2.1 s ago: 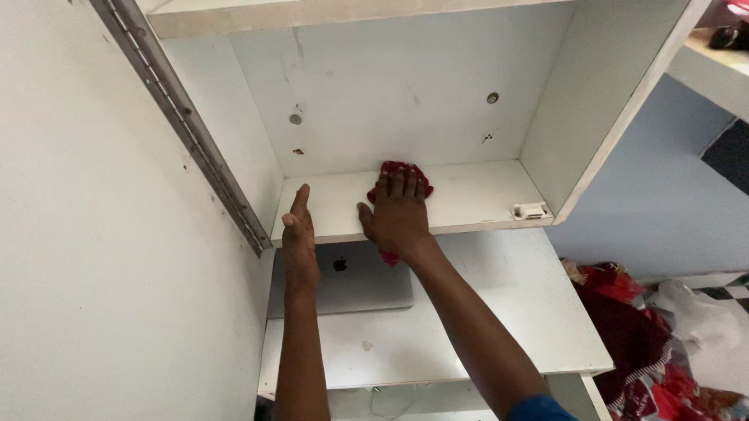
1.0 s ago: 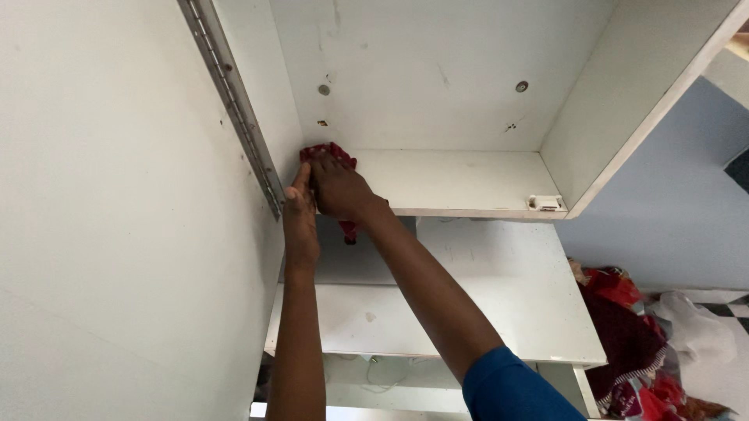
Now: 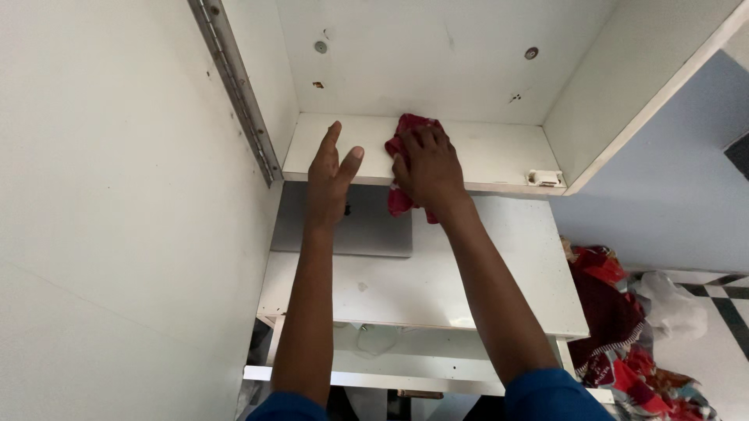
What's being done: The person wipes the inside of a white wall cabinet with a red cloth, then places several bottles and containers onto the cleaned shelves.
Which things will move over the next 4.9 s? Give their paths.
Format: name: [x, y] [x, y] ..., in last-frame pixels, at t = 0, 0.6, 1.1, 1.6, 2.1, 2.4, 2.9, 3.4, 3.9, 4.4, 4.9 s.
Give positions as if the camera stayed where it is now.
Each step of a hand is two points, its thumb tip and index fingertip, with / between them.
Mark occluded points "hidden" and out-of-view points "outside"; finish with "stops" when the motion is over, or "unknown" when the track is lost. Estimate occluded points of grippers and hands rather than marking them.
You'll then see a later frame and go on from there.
red cleaning cloth: [412, 146] [483, 161] [497, 164] [469, 174] [516, 227] [530, 276] [490, 277] [532, 258] [496, 245] [514, 257] [487, 187]
left hand: [359, 149]/[336, 124] [378, 158]/[350, 127] [376, 155]/[352, 128] [365, 159]/[352, 128] [400, 224]/[394, 173] [439, 271]/[436, 216] [442, 278]/[438, 229] [444, 278]/[438, 232] [451, 271]/[442, 225] [446, 262]/[440, 211] [430, 252]/[426, 198]
right hand: [398, 157]/[405, 134] [471, 154]/[488, 136] [486, 155]/[498, 138] [474, 163]/[472, 147] [570, 225]/[545, 215] [567, 262]/[551, 257] [478, 282]/[493, 261] [518, 251]/[539, 236] [483, 244]/[494, 232] [535, 231]/[550, 224] [476, 194]/[503, 169]

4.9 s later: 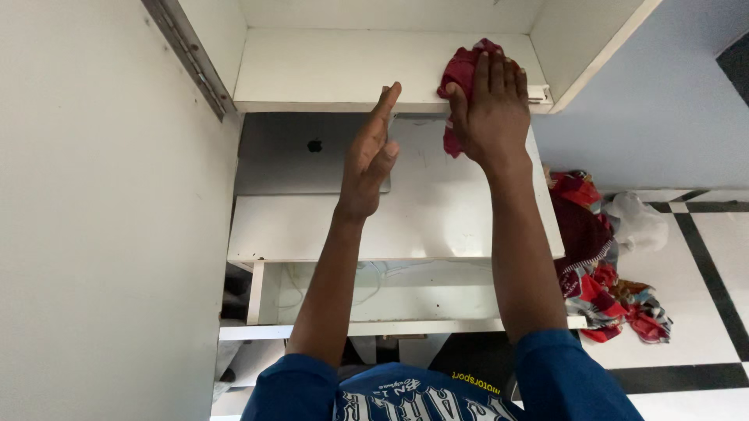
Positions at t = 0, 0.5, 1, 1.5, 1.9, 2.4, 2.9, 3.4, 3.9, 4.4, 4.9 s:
red cleaning cloth: [466, 80] [508, 72] [405, 56] [323, 49] [285, 58] [307, 76] [377, 59] [440, 59] [470, 47] [493, 40] [510, 49]
left hand: [395, 148]/[393, 88] [376, 139]/[374, 82] [316, 130]/[318, 67] [249, 131]/[256, 65] [233, 138]/[244, 67] [241, 131]/[256, 63] [275, 137]/[291, 57] [327, 93]/[342, 29] [328, 38]/outside [323, 44]/outside [332, 41]/outside
right hand: [452, 87]/[485, 57] [473, 67]/[534, 54] [370, 62]/[425, 31] [285, 70]/[325, 27] [272, 87]/[283, 46] [300, 100]/[303, 65] [371, 76]/[384, 43] [430, 70]/[456, 39] [464, 42]/[491, 14] [489, 31]/[514, 1] [518, 33]/[526, 4]

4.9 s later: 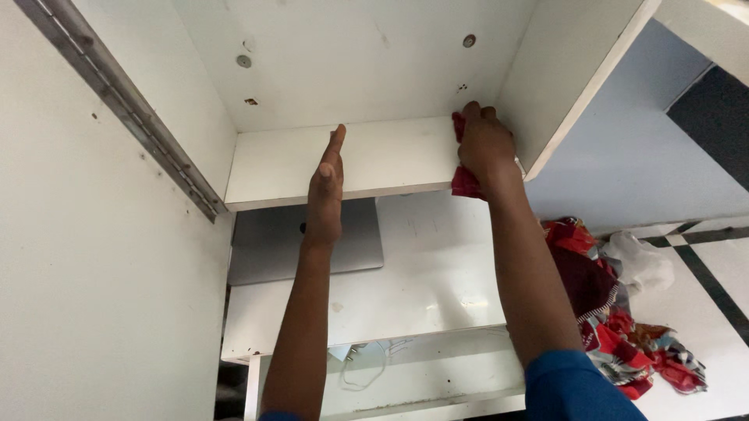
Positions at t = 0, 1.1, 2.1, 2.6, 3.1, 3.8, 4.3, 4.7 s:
red cleaning cloth: [468, 150] [460, 141] [346, 130] [285, 149] [339, 144] [372, 139] [294, 143] [296, 149]
left hand: [322, 170]/[340, 129] [322, 167]/[344, 130] [229, 171]/[254, 125] [216, 180]/[243, 136] [219, 174]/[242, 133] [217, 177]/[242, 134] [210, 176]/[243, 132] [219, 172]/[249, 130]
right hand: [471, 139]/[472, 118] [437, 150]/[461, 122] [300, 150]/[326, 120] [263, 174]/[254, 151] [319, 158]/[312, 135] [354, 156]/[365, 124] [271, 164]/[273, 134] [280, 169]/[282, 143]

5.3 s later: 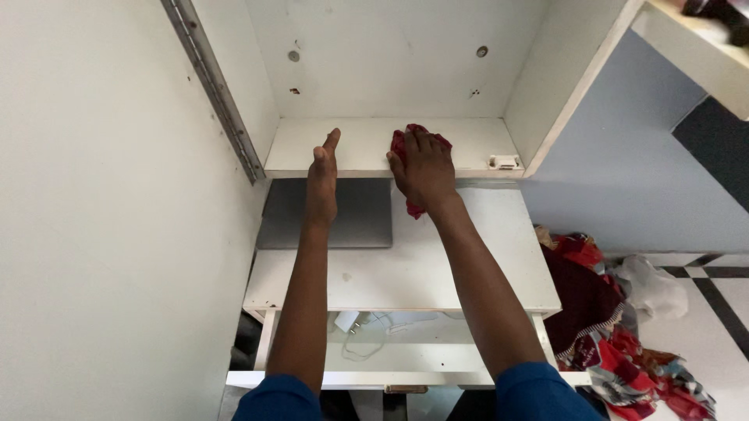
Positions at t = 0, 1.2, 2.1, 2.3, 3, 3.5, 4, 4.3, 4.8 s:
red cleaning cloth: [417, 150] [429, 140] [429, 160] [487, 92] outside outside outside outside outside
left hand: [315, 155]/[334, 131] [341, 147]/[353, 126] [367, 83]/[388, 76] outside outside outside outside outside outside
right hand: [392, 155]/[408, 133] [410, 150]/[423, 133] [446, 133]/[433, 133] [539, 47]/[506, 58] outside outside outside outside outside

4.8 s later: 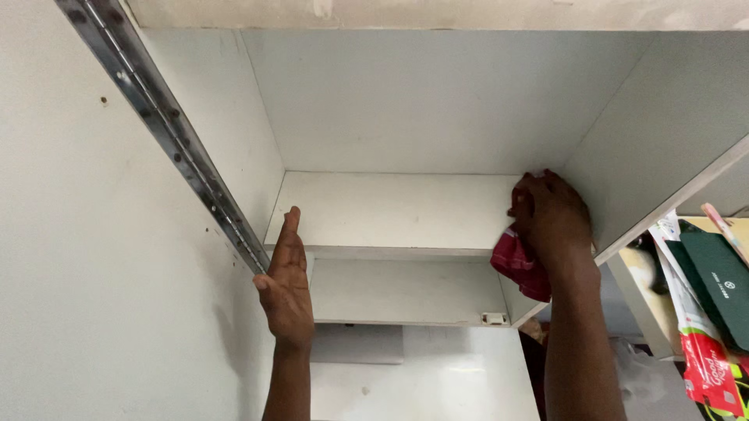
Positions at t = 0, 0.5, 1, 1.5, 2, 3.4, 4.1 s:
red cleaning cloth: [524, 240] [492, 219] [358, 216] [355, 225] [433, 235] [492, 246] [567, 228]
left hand: [257, 280]/[289, 214] [240, 280]/[285, 209] [247, 284]/[285, 217] [258, 283]/[293, 222] [270, 280]/[298, 220] [262, 269]/[310, 207] [168, 210]/[308, 107]
right hand: [516, 200]/[526, 180] [475, 203]/[493, 170] [339, 220]/[346, 183] [334, 230]/[337, 199] [423, 220]/[429, 181] [506, 226]/[503, 204] [623, 193]/[597, 163]

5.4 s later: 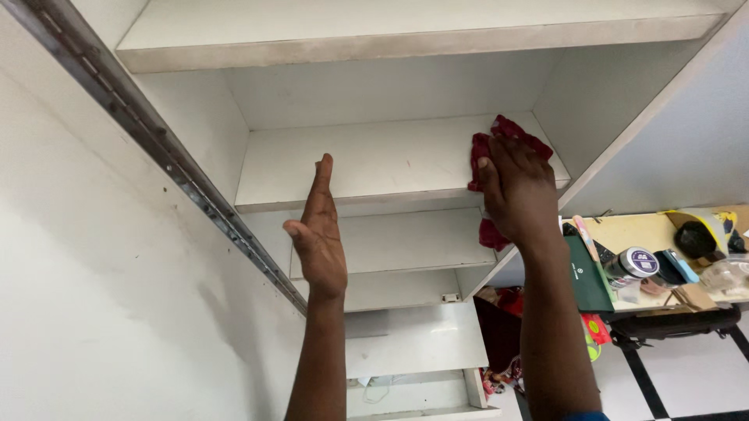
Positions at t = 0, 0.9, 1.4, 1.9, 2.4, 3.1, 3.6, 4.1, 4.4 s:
red cleaning cloth: [501, 164] [485, 170] [509, 148] [487, 146] [486, 135] [485, 145] [481, 175] [498, 148] [457, 159]
left hand: [287, 232]/[321, 161] [324, 224]/[342, 162] [324, 227]/[344, 164] [317, 222]/[344, 162] [316, 201]/[347, 148] [327, 213]/[348, 149] [340, 217]/[351, 150] [338, 217]/[357, 153] [334, 217]/[357, 153]
right hand: [486, 161]/[494, 141] [475, 160]/[476, 143] [482, 149]/[495, 124] [457, 150]/[478, 126] [466, 136]/[487, 108] [481, 143]/[483, 117] [479, 159]/[477, 134] [483, 145]/[492, 117] [444, 167]/[445, 135]

